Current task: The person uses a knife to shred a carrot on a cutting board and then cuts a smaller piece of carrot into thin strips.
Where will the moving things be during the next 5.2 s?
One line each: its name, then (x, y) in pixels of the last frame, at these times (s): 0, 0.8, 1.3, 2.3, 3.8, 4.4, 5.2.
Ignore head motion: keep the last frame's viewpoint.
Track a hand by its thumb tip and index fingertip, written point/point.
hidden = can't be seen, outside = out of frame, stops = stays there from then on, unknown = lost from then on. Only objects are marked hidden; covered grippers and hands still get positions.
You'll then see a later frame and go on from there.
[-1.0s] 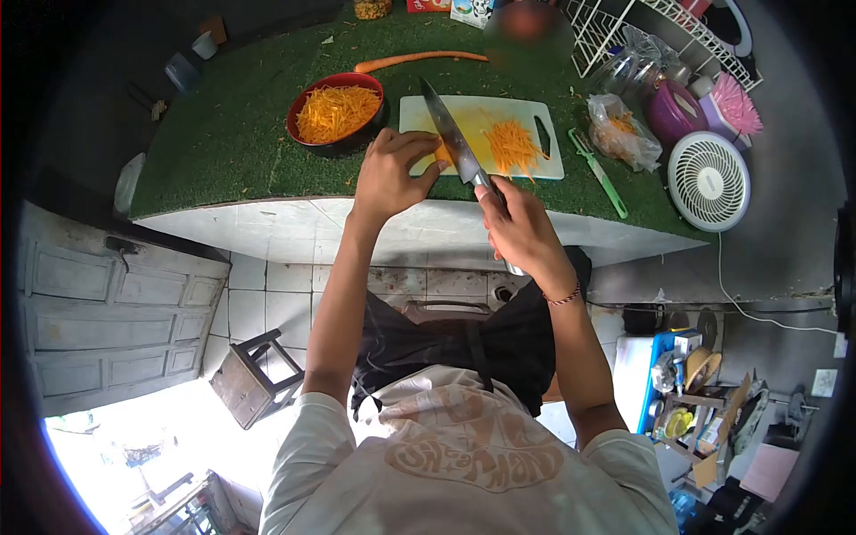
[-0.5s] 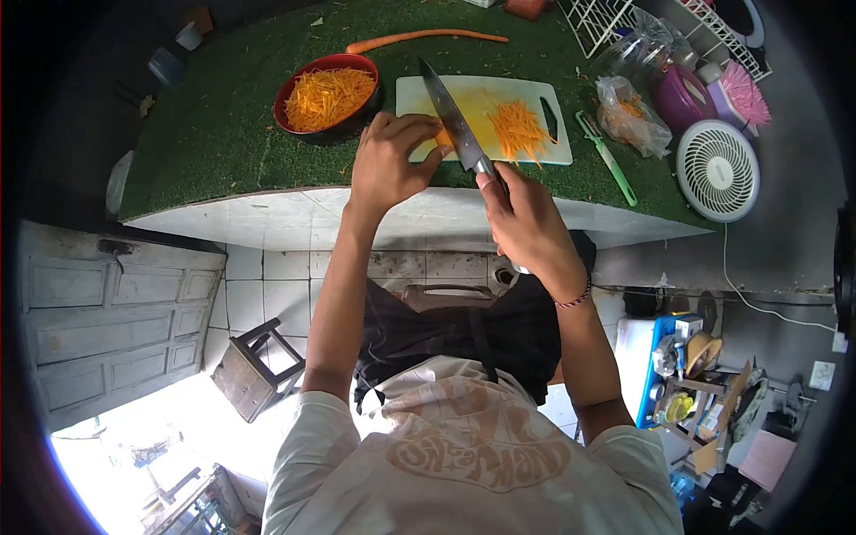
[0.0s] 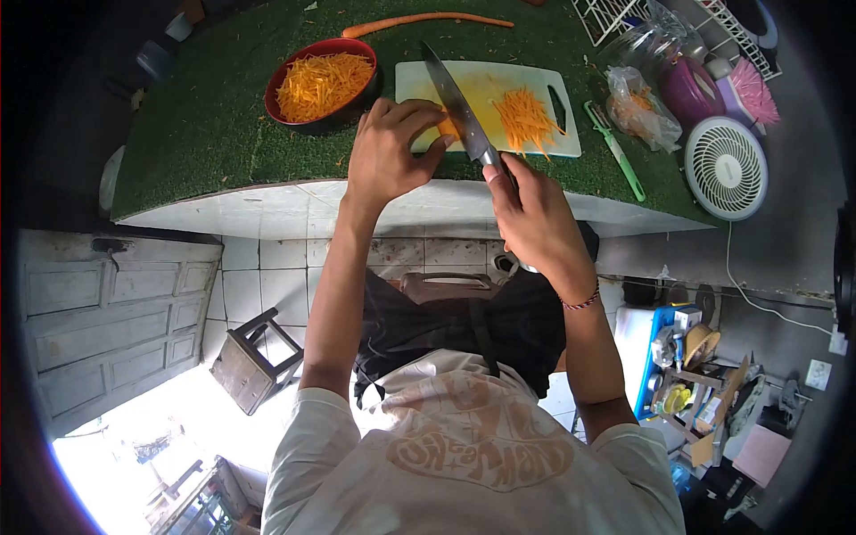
large kitchen knife: (473, 134) (474, 136) (474, 137) (472, 145) (457, 129) (466, 132) (457, 117)
right hand: (488, 171)/(492, 182) (489, 169)/(492, 184) (484, 169)/(492, 178) (473, 171)/(487, 177) (452, 160)/(470, 169) (474, 161)/(481, 173) (454, 134)/(467, 142)

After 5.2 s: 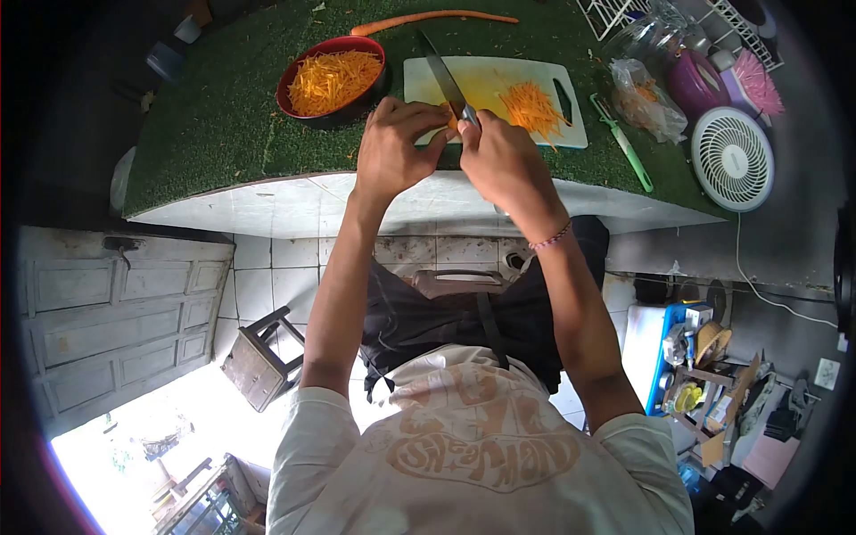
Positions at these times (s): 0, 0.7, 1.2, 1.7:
large kitchen knife: (464, 110) (472, 129) (463, 123) (469, 120)
right hand: (462, 125)/(475, 134) (478, 158)/(493, 168) (461, 151)/(477, 159) (478, 146)/(488, 157)

